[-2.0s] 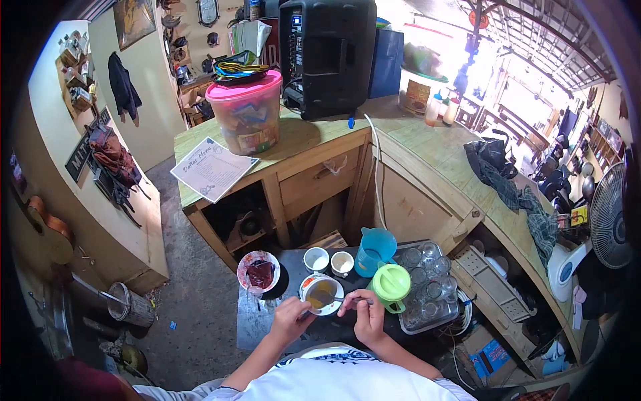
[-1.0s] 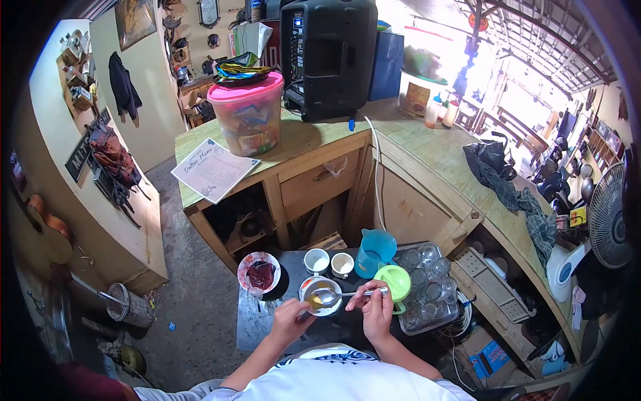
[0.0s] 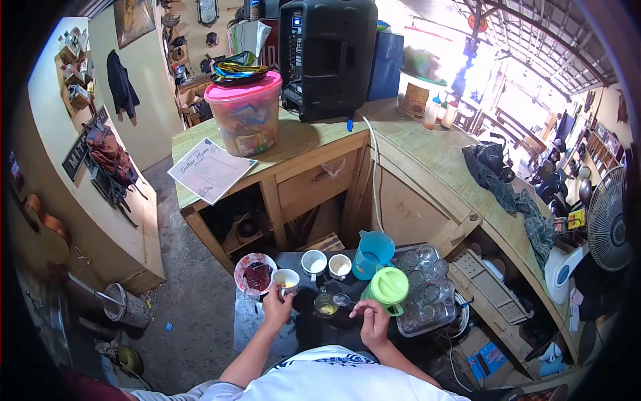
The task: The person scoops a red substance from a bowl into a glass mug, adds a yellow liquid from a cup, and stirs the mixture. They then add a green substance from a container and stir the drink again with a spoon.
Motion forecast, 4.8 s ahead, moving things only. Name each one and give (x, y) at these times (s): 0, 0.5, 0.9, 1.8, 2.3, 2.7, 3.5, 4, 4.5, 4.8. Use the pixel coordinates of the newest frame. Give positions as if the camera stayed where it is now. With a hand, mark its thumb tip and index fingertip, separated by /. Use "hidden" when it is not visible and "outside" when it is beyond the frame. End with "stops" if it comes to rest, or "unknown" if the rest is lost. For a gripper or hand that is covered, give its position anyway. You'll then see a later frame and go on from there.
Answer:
white cup with yellow contents: (285, 281) (289, 268) stops
metal spoon: (350, 303) (348, 310) (337, 307) (335, 307) (339, 306) (331, 289) (302, 292) (304, 300) (312, 298) (312, 301)
green lidded pitcher: (386, 289) (386, 289) (386, 289) (386, 289) (386, 289) (386, 289) (386, 289) (384, 289) (375, 307) (366, 312)
left hand: (290, 293)/(282, 287) (299, 285)/(288, 275) (305, 293)/(279, 275) (299, 286)/(280, 279) (302, 291)/(280, 287) (315, 300)/(308, 289) (308, 295)/(314, 303) (308, 301)/(313, 308) (315, 302)/(320, 309) (315, 306)/(320, 311)
right hand: (366, 308)/(359, 305) (367, 313)/(359, 311) (353, 308)/(346, 307) (347, 311)/(341, 310) (354, 311)/(348, 306) (361, 301)/(355, 295) (389, 293)/(415, 280) (392, 294)/(399, 289) (380, 312)/(387, 306) (373, 315)/(381, 310)

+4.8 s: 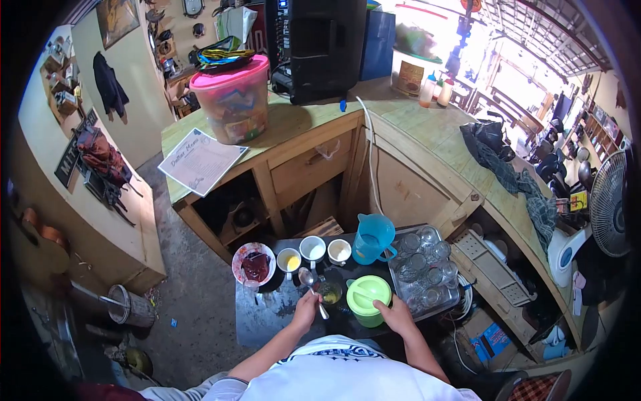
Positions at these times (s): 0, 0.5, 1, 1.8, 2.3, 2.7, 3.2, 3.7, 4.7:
metal spoon: (312, 290) (311, 289) (302, 288) (299, 285) stops
green lidded pitcher: (369, 299) (362, 304) (362, 303) (359, 302) (360, 304) (360, 304) (359, 307) (359, 311) (361, 298)
left hand: (316, 294)/(321, 300) (312, 295)/(318, 303) (318, 293)/(310, 301) (320, 297)/(307, 300) (320, 296)/(306, 299) (320, 296)/(307, 299) (320, 295)/(307, 299) (320, 294)/(307, 296) (321, 294)/(314, 292)
right hand: (375, 302)/(383, 296) (364, 301)/(379, 286) (360, 303)/(378, 285) (355, 304)/(377, 282) (357, 304)/(377, 283) (360, 304)/(375, 285) (357, 302)/(370, 286) (363, 308)/(372, 294) (371, 299)/(376, 283)

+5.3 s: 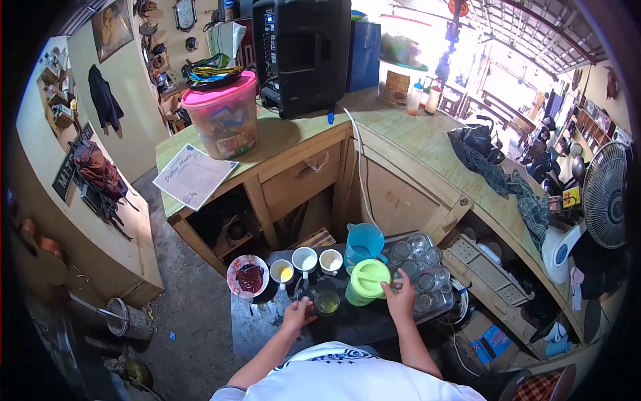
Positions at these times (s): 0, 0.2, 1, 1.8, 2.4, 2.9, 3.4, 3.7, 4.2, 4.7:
metal spoon: (297, 293) (282, 284) (343, 305) (330, 308) (325, 308) (324, 307) stops
left hand: (306, 298)/(310, 306) (288, 293)/(300, 296) (304, 315)/(299, 288) (325, 323)/(312, 314) stops
right hand: (384, 283)/(399, 270) (374, 298)/(386, 286) (356, 320)/(350, 315) (332, 310)/(332, 306) (327, 309)/(324, 306) (326, 305)/(324, 302) stops

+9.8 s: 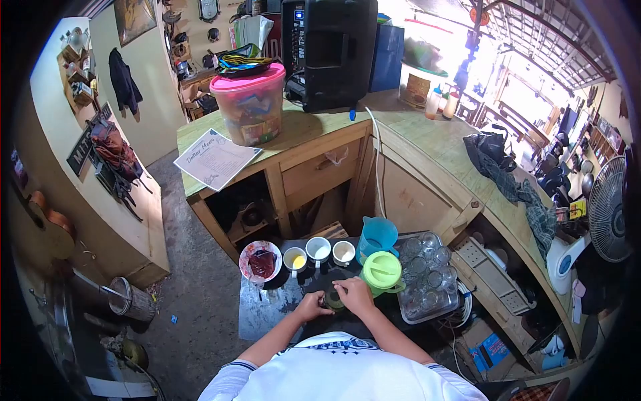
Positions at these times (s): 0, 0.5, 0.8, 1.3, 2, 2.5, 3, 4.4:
left hand: (334, 313)/(321, 304) (333, 313)/(321, 303) (333, 313)/(321, 304) (334, 313)/(321, 304) (333, 313)/(321, 303) (333, 313)/(321, 303) (333, 312)/(321, 294) (335, 315)/(332, 287)

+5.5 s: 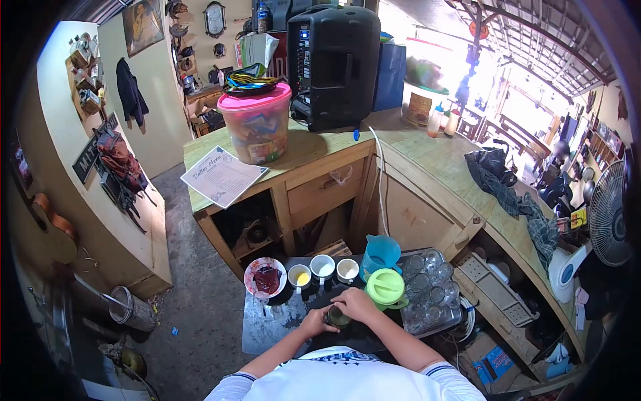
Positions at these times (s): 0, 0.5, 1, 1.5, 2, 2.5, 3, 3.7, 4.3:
metal spoon: (334, 305) (336, 308) (333, 312) (328, 319) hidden hidden hidden (334, 303) (335, 298)
green lidded pitcher: (384, 289) (384, 289) (384, 289) (384, 289) (377, 294) (376, 296) (379, 315) (386, 314) (386, 314)
right hand: (337, 307)/(335, 303) (338, 309)/(336, 306) (337, 311)/(337, 308) (332, 325)/(331, 321) (360, 285)/(370, 261) (370, 305)/(367, 270) (372, 332)/(366, 292) (335, 299)/(335, 297) (340, 299)/(333, 292)

